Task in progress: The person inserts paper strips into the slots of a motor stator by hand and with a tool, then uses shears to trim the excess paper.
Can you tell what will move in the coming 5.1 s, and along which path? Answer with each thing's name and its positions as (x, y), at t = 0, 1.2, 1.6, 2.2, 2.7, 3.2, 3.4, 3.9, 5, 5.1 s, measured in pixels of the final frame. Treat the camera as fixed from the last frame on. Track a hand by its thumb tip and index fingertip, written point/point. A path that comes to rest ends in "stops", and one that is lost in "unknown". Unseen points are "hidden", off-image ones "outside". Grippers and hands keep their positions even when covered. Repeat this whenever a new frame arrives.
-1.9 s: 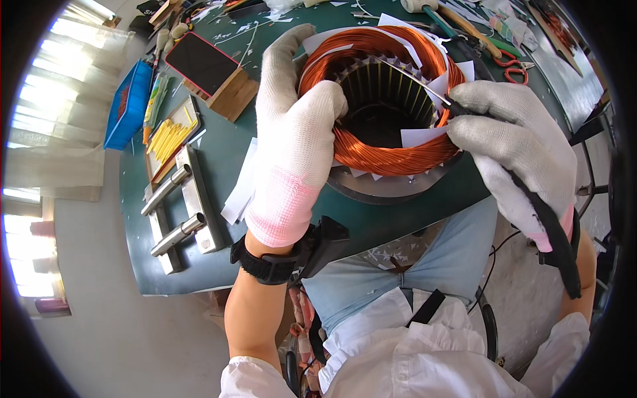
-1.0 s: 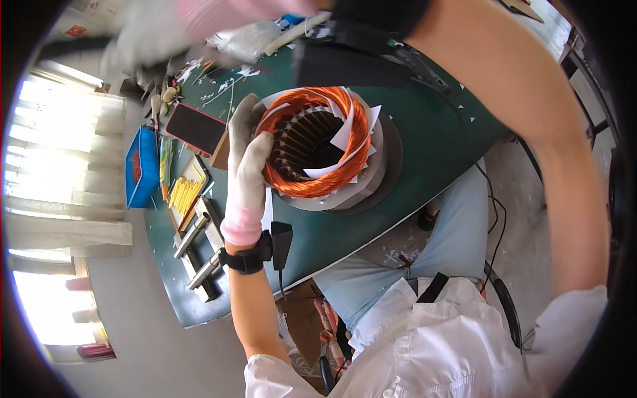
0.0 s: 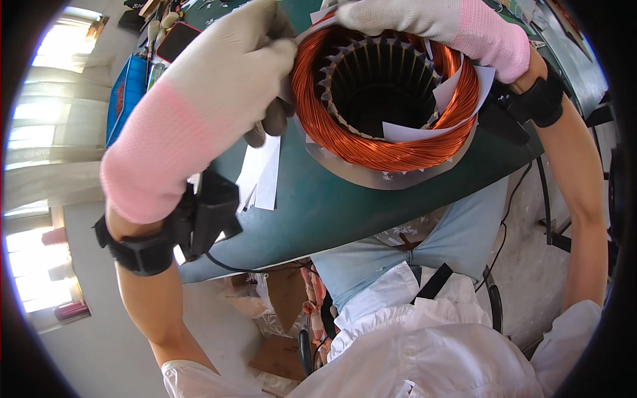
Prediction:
motor stator with copper windings: (386, 95) (378, 96) (384, 93) (406, 87) (397, 85) (397, 88) (352, 98) (346, 96) (341, 105) (341, 105)
black-handled blade tool: hidden hidden outside outside outside outside outside (151, 24) hidden hidden
white paper strip: hidden hidden hidden (352, 226) (357, 209) (366, 179) (372, 158) (372, 157) (365, 126) (370, 124)
dark round turntable plate: (384, 130) (384, 130) (384, 130) (382, 114) (386, 99) (401, 96) (397, 93) (413, 96) (441, 111) (441, 111)
left hand: (281, 41)/(291, 51) (289, 47)/(313, 6) (269, 132)/(273, 114) (362, 242)/(363, 238) (394, 192)/(382, 183) (396, 200)/(387, 195) (359, 173)/(354, 169) (358, 169)/(351, 163) (375, 171)/(363, 180) (381, 171)/(368, 180)
right hand: (345, 18)/(361, 22) (343, 24)/(361, 21) (334, 23)/(354, 17) (363, 7)/outside outside outside outside (127, 6)/(124, 43) outside outside

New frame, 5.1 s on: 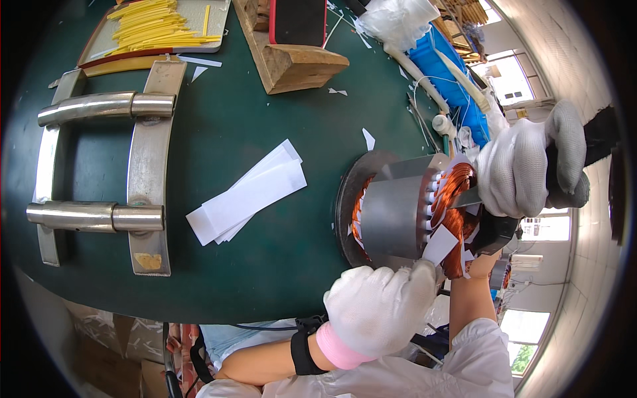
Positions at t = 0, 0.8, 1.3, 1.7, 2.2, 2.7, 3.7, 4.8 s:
motor stator with copper windings: (413, 214) (451, 218) (410, 205) (409, 214) (419, 212) (421, 215) (412, 206) (430, 226)
black-handled blade tool: (552, 164) (544, 126) (449, 110) (456, 130) (477, 127) (475, 139) (479, 132) (513, 171)
white paper strip: (438, 248) (439, 221) (389, 191) (382, 182) (427, 155) (420, 168) (400, 165) hidden
white paper strip: hidden hidden hidden hidden hidden hidden (250, 204) (430, 286)
dark round turntable plate: (373, 211) (373, 211) (353, 206) (378, 226) (378, 226) (378, 226) (378, 226) (378, 208)
left hand: (426, 278)/(414, 280) (430, 194)/(423, 188) (411, 153)/(402, 149) (406, 142)/(390, 143) (435, 145)/(420, 142) (428, 153)/(417, 158) (247, 239)/(258, 200) (409, 285)/(414, 284)
right hand: (492, 190)/(484, 174) (550, 107)/(531, 109) (447, 130)/(426, 126) (443, 165)/(435, 154) (443, 159)/(446, 162) (450, 160)/(448, 161) (447, 153)/(450, 158) (478, 179)/(478, 182)

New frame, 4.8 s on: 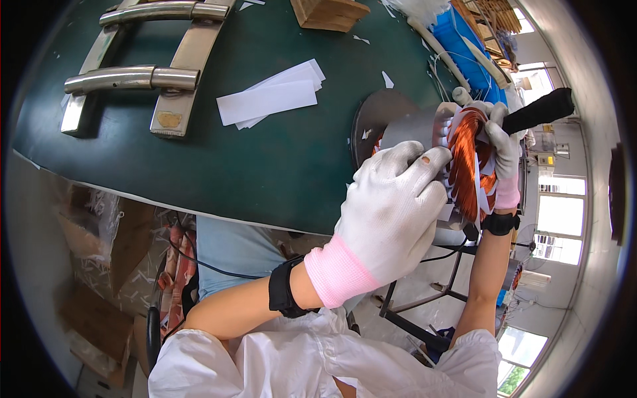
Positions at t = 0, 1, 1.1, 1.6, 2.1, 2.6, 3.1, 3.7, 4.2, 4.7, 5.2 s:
motor stator with copper windings: (443, 159) (445, 159) (444, 156) (442, 155) (446, 159) (441, 156) (450, 124) (394, 71) (364, 67) (363, 51) (363, 51)
black-handled blade tool: (523, 116) (515, 104) (508, 96) (511, 98) (509, 97) (506, 89) (563, 70) (464, 2) (513, 51) outside outside
white paper strip: (444, 212) hidden hidden hidden hidden hidden (429, 185) (436, 192) (444, 186) (452, 179) (457, 196)
dark round turntable plate: (393, 144) (397, 147) (395, 148) (396, 146) (396, 149) (396, 143) (398, 134) (384, 122) (375, 118) stops
left hand: (421, 211)/(427, 205) (415, 233)/(419, 228) (413, 248)/(420, 241) (416, 233)/(424, 226) (419, 225)/(426, 221) (415, 227)/(419, 223) (399, 173)/(411, 171) (411, 186)/(418, 177) (420, 202)/(421, 191) (434, 211)/(413, 220) (444, 242)/(445, 217)
right hand: (489, 121)/(490, 129) (485, 117)/(480, 105) (478, 119)/(476, 104) (481, 117)/(480, 101) (478, 119)/(476, 104) (483, 111)/(478, 96) unknown

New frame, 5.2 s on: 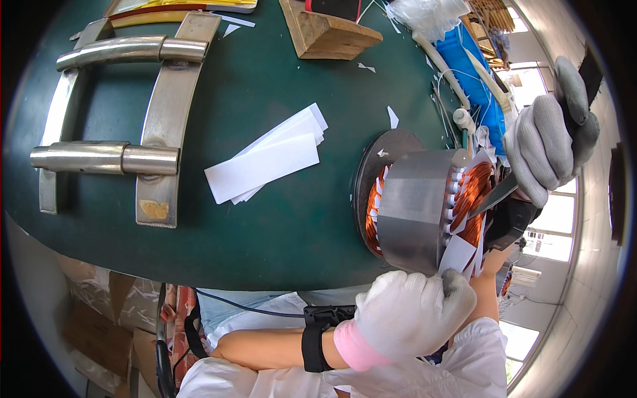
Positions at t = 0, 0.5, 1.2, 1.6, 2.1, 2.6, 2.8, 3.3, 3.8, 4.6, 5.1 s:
motor stator with copper windings: (428, 211) (529, 241) (432, 196) (419, 195) (410, 189) (405, 191) (398, 180) (404, 191) (411, 196) (489, 233) (441, 232)
black-handled blade tool: (552, 144) (597, 143) (468, 92) (468, 92) (467, 100) (472, 99) (508, 110) (538, 152) (532, 152) (524, 152) (529, 162)
white paper strip: (456, 259) (472, 222) (408, 173) (434, 152) (427, 139) (424, 161) (425, 155) (439, 155) (447, 159) hidden hidden
white paper strip: hidden hidden hidden hidden hidden hidden hidden hidden hidden (274, 192) (310, 226)
white paper strip: hidden hidden hidden hidden hidden hidden hidden hidden hidden (277, 175) (300, 194)
dark round turntable plate: (392, 194) (392, 194) (396, 207) (419, 217) (450, 231) (450, 231) hidden hidden hidden (408, 207) (393, 195)
left hand: (438, 300)/(442, 280) (445, 198)/(444, 201) (445, 129)/(424, 123) (434, 159)/(423, 158) (429, 145)/(416, 144) (447, 139)/(430, 129) (458, 120)/(441, 115) (468, 129)/(448, 130) (476, 140)/(456, 130) (281, 244)/(297, 215) (306, 247)/(317, 230)

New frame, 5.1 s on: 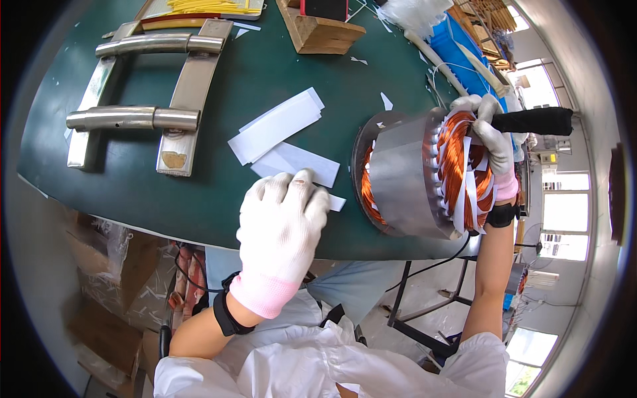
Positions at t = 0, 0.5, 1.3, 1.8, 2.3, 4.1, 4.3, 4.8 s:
motor stator with copper windings: (428, 174) (426, 176) (443, 172) (434, 174) (434, 177) (426, 151) (430, 143) (418, 134)
black-handled blade tool: (518, 121) (517, 123) (527, 118) (508, 117) (512, 112) (446, 171) stops
white paper strip: (314, 197) (390, 238) (414, 251) (409, 261) hidden (279, 120) stops
dark round turntable plate: (393, 171) (389, 169) (404, 173) (398, 172) (396, 173) (415, 191) stops
left hand: (311, 219)/(320, 199) (416, 255)/(424, 247) (406, 257)/(417, 255) (416, 265)/(424, 261) (426, 256)/(425, 257) (387, 145)/(376, 91) (427, 119)/(413, 89) (427, 66)/(405, 71)
right hand: (480, 126)/(483, 129) (481, 126)/(487, 130) (482, 110)/(474, 118) (474, 119)/(465, 108) (480, 118)/(469, 107) (459, 144)/(453, 127) (468, 155)/(458, 131) (453, 86)/(436, 72)

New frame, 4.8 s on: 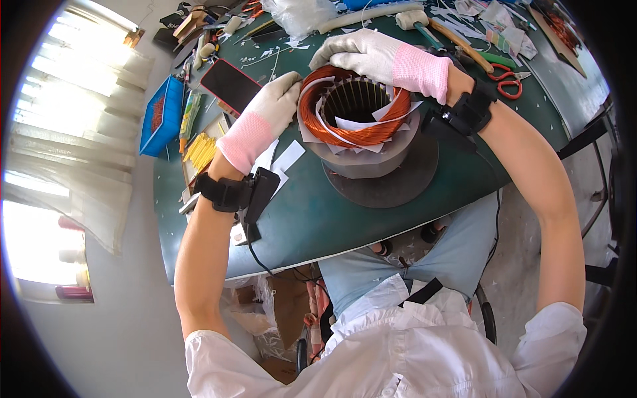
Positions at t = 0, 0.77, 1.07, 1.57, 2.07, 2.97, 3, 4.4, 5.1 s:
motor stator with copper windings: (356, 114) (376, 111) (379, 125) (386, 128) (376, 167) (391, 149) (392, 155) (392, 161) (385, 147)
red-handled shears: (510, 80) (510, 80) (510, 80) (510, 80) (510, 80) (519, 118) (521, 116) (478, 109) (481, 155)
dark round turntable plate: (381, 161) (377, 161) (374, 167) (388, 155) (374, 162) (377, 171) (378, 172) (373, 197) (372, 190)
left hand: (297, 83)/(304, 93) (315, 73)/(315, 83) (320, 82)/(320, 89) (316, 98)/(319, 107) (318, 165)/(318, 168) (424, 206)/(408, 170) (426, 207)/(412, 179) (427, 195)/(430, 176) (418, 185)/(414, 167)
right hand: (332, 59)/(318, 66) (369, 51)/(376, 50) (365, 63)/(361, 67) (369, 73)/(378, 67) (368, 133)/(372, 117) (519, 137)/(521, 106) (522, 135)/(525, 107) (474, 113)/(475, 111) (478, 186)/(475, 162)

